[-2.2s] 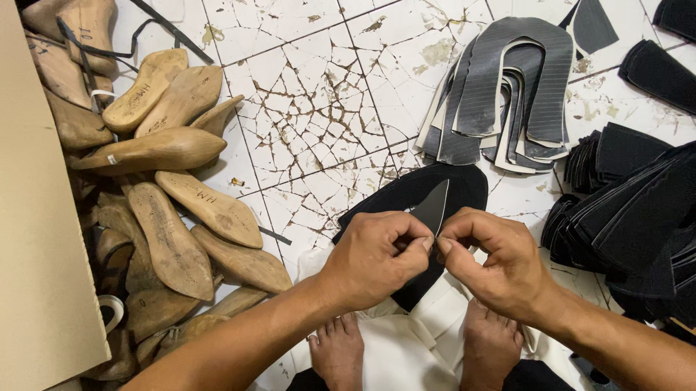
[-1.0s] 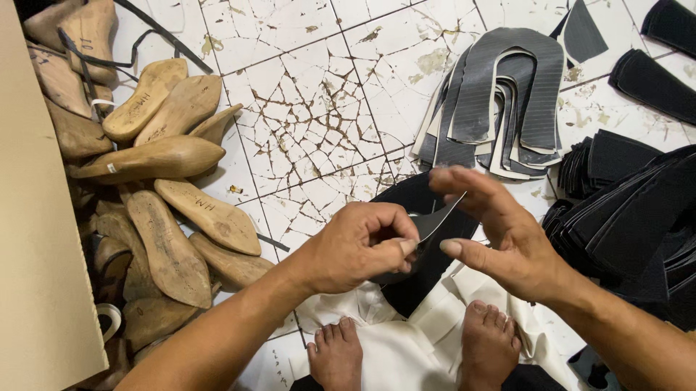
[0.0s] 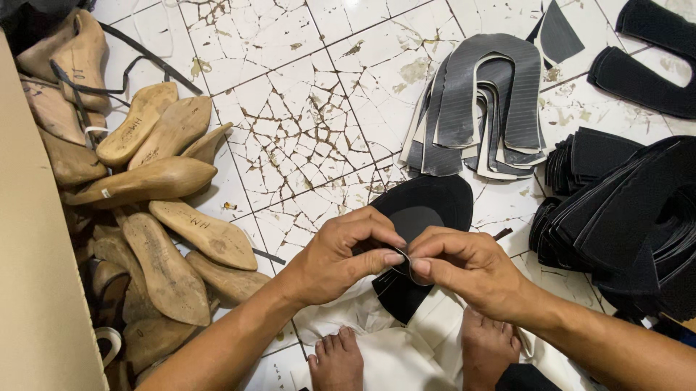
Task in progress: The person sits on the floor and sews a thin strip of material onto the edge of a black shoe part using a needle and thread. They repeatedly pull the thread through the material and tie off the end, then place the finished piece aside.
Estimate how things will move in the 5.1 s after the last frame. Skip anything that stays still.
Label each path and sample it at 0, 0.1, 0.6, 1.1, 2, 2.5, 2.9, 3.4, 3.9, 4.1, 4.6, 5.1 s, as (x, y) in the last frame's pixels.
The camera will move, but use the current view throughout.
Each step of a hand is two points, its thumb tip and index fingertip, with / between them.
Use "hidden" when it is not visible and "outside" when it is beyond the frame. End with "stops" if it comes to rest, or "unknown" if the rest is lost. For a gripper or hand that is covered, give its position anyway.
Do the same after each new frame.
black U-shaped shoe upper piece: (414, 241) (414, 241) (409, 249) (409, 249) (408, 249) (408, 246) (406, 237) (416, 233) (420, 235) (422, 237) (420, 241) (426, 233)
left hand: (395, 261)/(399, 250) (395, 264)/(401, 253) (397, 271)/(404, 257) (399, 271)/(406, 257) (398, 266)/(402, 255) (400, 266)/(404, 255) (404, 246)/(397, 219) (412, 247)/(414, 239) (414, 242)/(413, 240) (413, 244)/(415, 241) (412, 250)/(410, 244) (389, 233)/(390, 228)
right hand: (422, 264)/(409, 269) (421, 268)/(409, 271) (420, 270)/(409, 277) (422, 271)/(411, 277) (424, 271)/(414, 271) (422, 271)/(413, 271) (427, 256)/(424, 258) (427, 246)/(426, 246) (425, 248)/(426, 248) (426, 246)/(426, 247) (426, 246)/(422, 250) (430, 243)/(438, 183)

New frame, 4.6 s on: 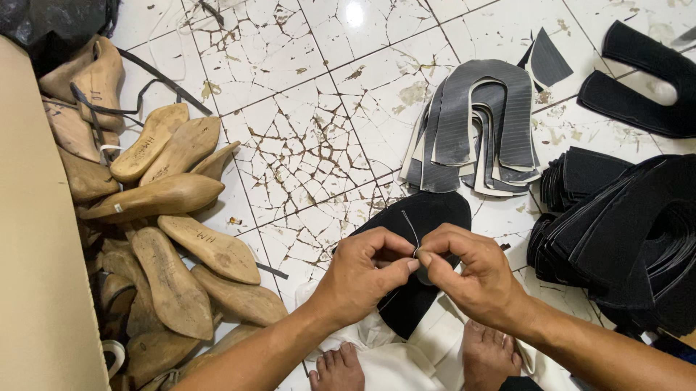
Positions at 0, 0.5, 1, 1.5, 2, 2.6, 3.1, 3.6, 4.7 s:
black U-shaped shoe upper piece: (420, 255) (425, 247) (416, 249) (397, 262) (401, 247) (382, 240) (377, 242) (371, 233) (369, 233)
left hand: (412, 264)/(410, 258) (389, 247)/(390, 242) (372, 219)/(374, 210) (383, 235)/(390, 234) (390, 252)/(390, 227) (393, 275)/(398, 267) (397, 282)/(400, 271) (395, 291)/(400, 277) (395, 294)/(398, 283)
right hand: (425, 260)/(422, 263) (429, 257)/(435, 199) (425, 263)/(417, 262) (429, 276)/(423, 254) (432, 256)/(430, 249) (415, 279)/(406, 286) (415, 281)/(406, 289) (416, 291)/(407, 297) (418, 297)/(408, 301)

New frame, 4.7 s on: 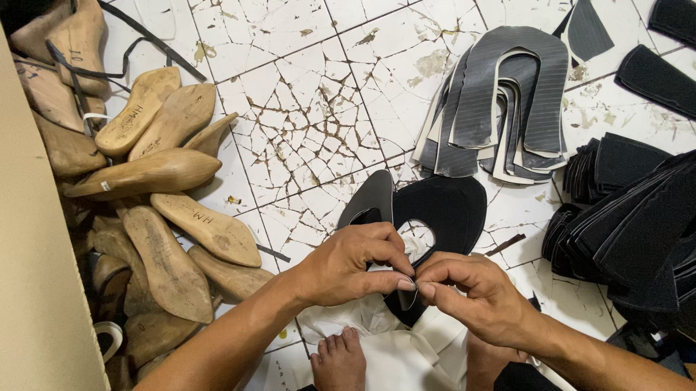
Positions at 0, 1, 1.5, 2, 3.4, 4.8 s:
black U-shaped shoe upper piece: (378, 223) (378, 224) (377, 225) (378, 225) (390, 266) (387, 266)
right hand: (428, 291)/(417, 294) (427, 301)/(426, 304) (431, 301)/(426, 309) (428, 295)/(425, 306) (427, 282)/(420, 289) (429, 282)/(424, 289)

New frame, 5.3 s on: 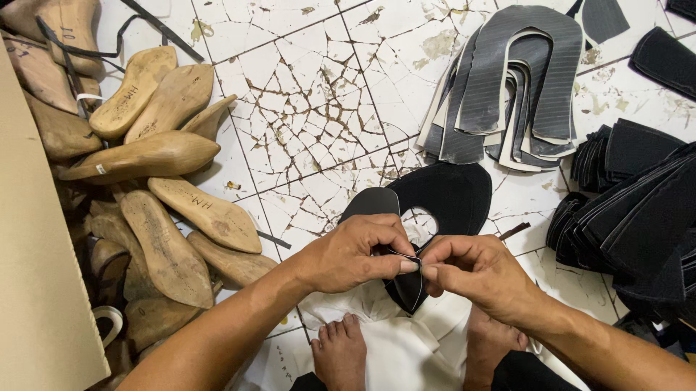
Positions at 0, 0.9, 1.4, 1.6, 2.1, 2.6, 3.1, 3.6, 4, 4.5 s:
black U-shaped shoe upper piece: (388, 251) (389, 251) (387, 250) (386, 251) (385, 251) (398, 246) (386, 224) stops
left hand: (410, 270)/(409, 265) (409, 269)/(409, 266) (403, 276)/(404, 273) (399, 274)/(399, 272) (400, 273)/(402, 270) (408, 251)/(398, 233) (408, 257)/(405, 260) stops
right hand: (429, 270)/(425, 278) (426, 270)/(421, 275) (418, 278)/(415, 282) (418, 276)/(415, 282) (417, 279)/(419, 286) (427, 262)/(426, 267) (423, 260)/(422, 262) (426, 264)/(427, 264) (425, 269)/(426, 269) (424, 267)/(421, 269)

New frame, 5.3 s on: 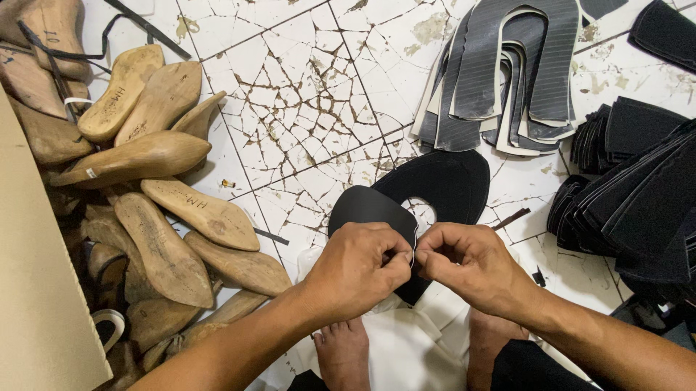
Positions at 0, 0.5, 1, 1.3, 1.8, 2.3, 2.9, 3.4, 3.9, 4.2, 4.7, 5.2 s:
black U-shaped shoe upper piece: (381, 220) (380, 225) (376, 229) (375, 230) (373, 232) (373, 233) (372, 233) (367, 225) (368, 228) (367, 229) (366, 231) (401, 257)
left hand: (407, 260)/(403, 261) (408, 267)/(405, 267) (415, 270)/(408, 272) (413, 274)/(407, 276) (405, 276)/(405, 278) (409, 277)/(406, 277) (405, 278)/(402, 279) (401, 267)/(399, 265) (408, 273)/(401, 270) (406, 273)/(402, 269) (408, 281)/(405, 281) (414, 267)/(412, 249)
right hand: (423, 259)/(419, 264) (424, 266)/(421, 271) (428, 270)/(429, 274) (426, 272)/(426, 278) (425, 273)/(426, 281) (424, 275)/(424, 282) (422, 275)/(425, 284) (421, 266)/(418, 268) (425, 270)/(423, 268) (423, 268)/(421, 270) (424, 272)/(423, 277) (435, 250)/(431, 256)

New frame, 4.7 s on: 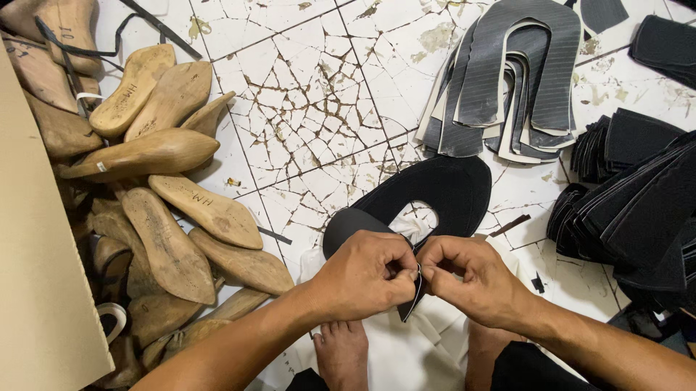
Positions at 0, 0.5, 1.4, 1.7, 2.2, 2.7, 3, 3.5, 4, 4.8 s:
black U-shaped shoe upper piece: (370, 231) (403, 258) (418, 278) (422, 277) (419, 261) (420, 271) stops
left hand: (409, 281)/(406, 281) (416, 268)/(414, 250) (414, 236)/(413, 231) (414, 239)/(413, 237) (411, 247)/(410, 242) (409, 248)/(409, 244) (414, 248)/(409, 242) stops
right hand: (425, 274)/(424, 279) (437, 252)/(432, 258) (429, 253)/(427, 252) (435, 247)/(426, 256) stops

